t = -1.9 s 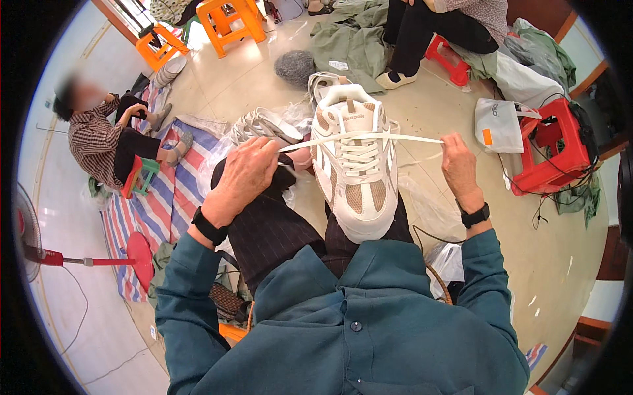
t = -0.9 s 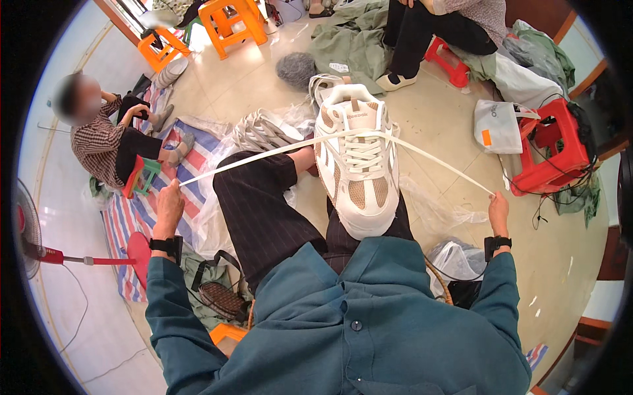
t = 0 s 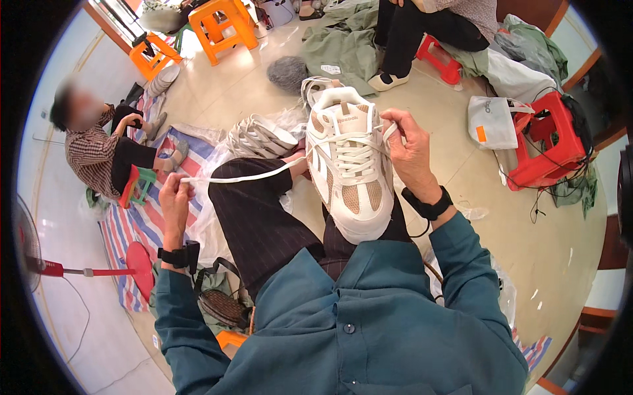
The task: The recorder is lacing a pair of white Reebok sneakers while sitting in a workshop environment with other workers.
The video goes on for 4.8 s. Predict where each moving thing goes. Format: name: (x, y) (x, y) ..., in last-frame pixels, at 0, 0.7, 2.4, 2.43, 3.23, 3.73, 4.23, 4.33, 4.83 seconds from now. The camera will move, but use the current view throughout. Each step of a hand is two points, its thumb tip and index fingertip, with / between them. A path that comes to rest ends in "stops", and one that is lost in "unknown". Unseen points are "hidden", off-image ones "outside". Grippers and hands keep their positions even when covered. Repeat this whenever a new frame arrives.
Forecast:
white flat shoelace: (352, 147) (350, 149) (355, 150) (356, 150) (350, 153) (350, 156) (351, 162) (350, 164) (354, 144)
left hand: (184, 180)/(188, 180) (309, 136)/(311, 133) (326, 139)/(327, 135) (327, 138)/(327, 134) (324, 141)/(324, 140) (328, 142)/(327, 141) (334, 136)/(330, 133) (337, 134)/(335, 130) (331, 130)/(336, 120)
right hand: (389, 128)/(384, 116) (382, 129)/(377, 118) (377, 129)/(381, 128) (377, 130)/(381, 127) (346, 131)/(343, 127) (344, 140)/(341, 136) (344, 139)/(338, 134) (343, 138)/(334, 128) (377, 125)/(364, 111)

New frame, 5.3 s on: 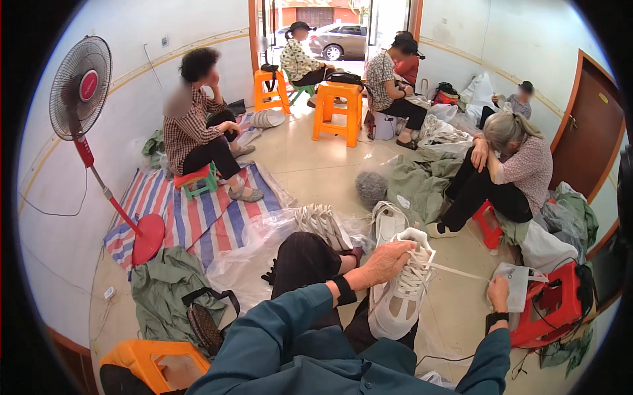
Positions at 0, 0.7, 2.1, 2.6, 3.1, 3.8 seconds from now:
white flat shoelace: (416, 266) (407, 269) stops
left hand: (405, 254)/(413, 247) (400, 260)/(400, 258) (389, 249)/(395, 245) (390, 254)/(394, 251) (381, 255)/(389, 250) (389, 262)/(389, 258)
right hand: (493, 282)/(493, 282) (418, 263)/(423, 260) (420, 259)/(423, 264) (443, 254)/(439, 260) (440, 256)/(439, 258) (431, 264)/(426, 264)

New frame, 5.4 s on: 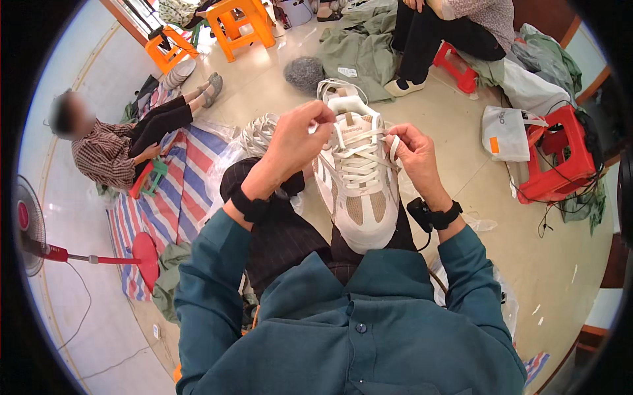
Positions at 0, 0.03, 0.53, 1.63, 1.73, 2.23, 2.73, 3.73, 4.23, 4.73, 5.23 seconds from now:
left hand: (329, 128)/(329, 122) (332, 125)/(331, 118) (334, 147)/(326, 146) (355, 124)/(358, 121) (358, 129)/(363, 125) (362, 142)/(364, 138) (332, 126)/(332, 125) (188, 198)/(185, 200) (256, 184)/(258, 167) (314, 161)/(315, 147) (310, 164)/(313, 161)
right hand: (388, 138)/(387, 139) (387, 138)/(386, 139) (385, 138)/(385, 140) (381, 137)/(382, 139) (383, 137)/(384, 140) (380, 143)/(382, 141) (393, 124)/(382, 135) (386, 129)/(383, 137) (387, 127)/(382, 134) (389, 123)/(384, 136) (382, 132)/(385, 136)

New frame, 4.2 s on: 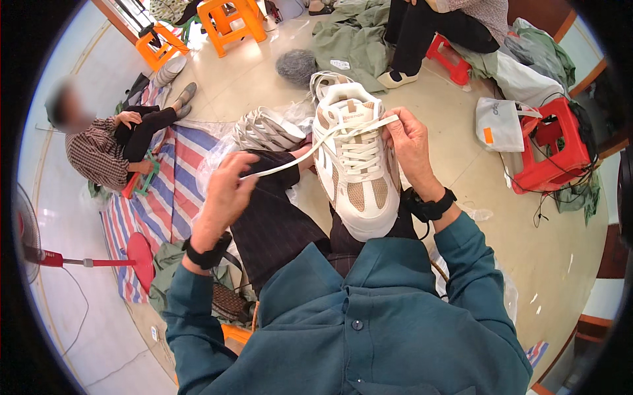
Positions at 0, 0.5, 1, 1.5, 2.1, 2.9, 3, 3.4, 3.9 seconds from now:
left hand: (251, 177)/(253, 159) (311, 151)/(312, 137) (307, 155)/(309, 151) (274, 154)/(276, 157) (300, 146)/(310, 128) (336, 153)/(338, 146) (333, 147)/(336, 140) (319, 132)/(320, 132) (331, 134)/(327, 138)
right hand: (386, 115)/(380, 122) (387, 111)/(382, 125) (380, 120)/(383, 125) (374, 125)/(383, 126) (397, 120)/(394, 118) (371, 119)/(380, 126) (372, 119)/(380, 126) (371, 125)/(381, 129) (376, 123)/(386, 132)

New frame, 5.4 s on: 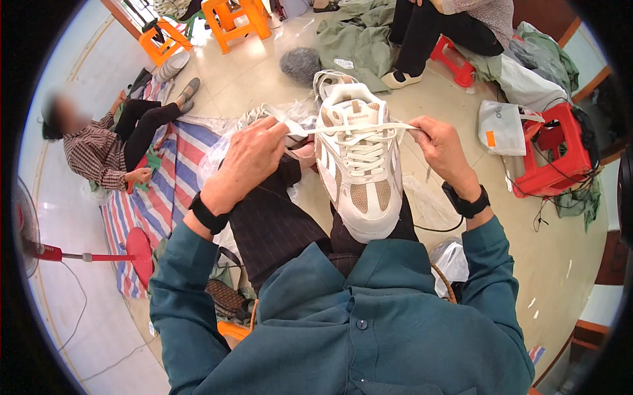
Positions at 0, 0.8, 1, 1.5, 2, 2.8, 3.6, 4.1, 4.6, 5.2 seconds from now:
left hand: (281, 137)/(283, 132) (306, 158)/(306, 134) (314, 161)/(321, 146) (250, 161)/(254, 156) (204, 192)/(200, 197) (206, 186)/(208, 181) (327, 122)/(331, 118) (328, 124)/(331, 117) (336, 116)/(342, 108) (336, 127)/(338, 124)
right hand: (412, 133)/(412, 129) (448, 164)/(453, 168) (452, 174)/(455, 178) (459, 186)/(458, 188) (439, 140)/(435, 136) (394, 118)/(390, 112) (385, 118)/(390, 122) (384, 118)/(389, 122) (386, 120)/(390, 122) (391, 123)/(391, 121)

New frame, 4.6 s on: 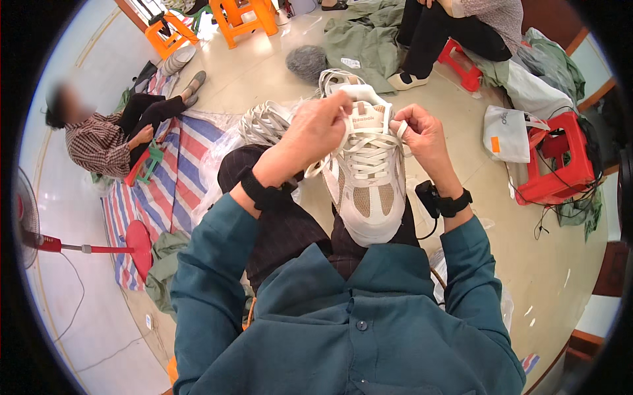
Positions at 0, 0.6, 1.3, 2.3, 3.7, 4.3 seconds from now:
white and beige Reebok sneaker: (368, 168) (366, 168) (367, 169) (367, 167) (363, 163) (358, 155)
left hand: (342, 117)/(349, 109) (342, 128)/(343, 125) (343, 129)/(344, 127) (332, 115)/(343, 120) (325, 142)/(330, 131) (329, 149)/(329, 136)
right hand: (392, 123)/(397, 125) (398, 126)/(397, 123) (362, 132)/(359, 127) (460, 111)/(462, 108) (387, 122)/(394, 122) (395, 118)/(401, 125)

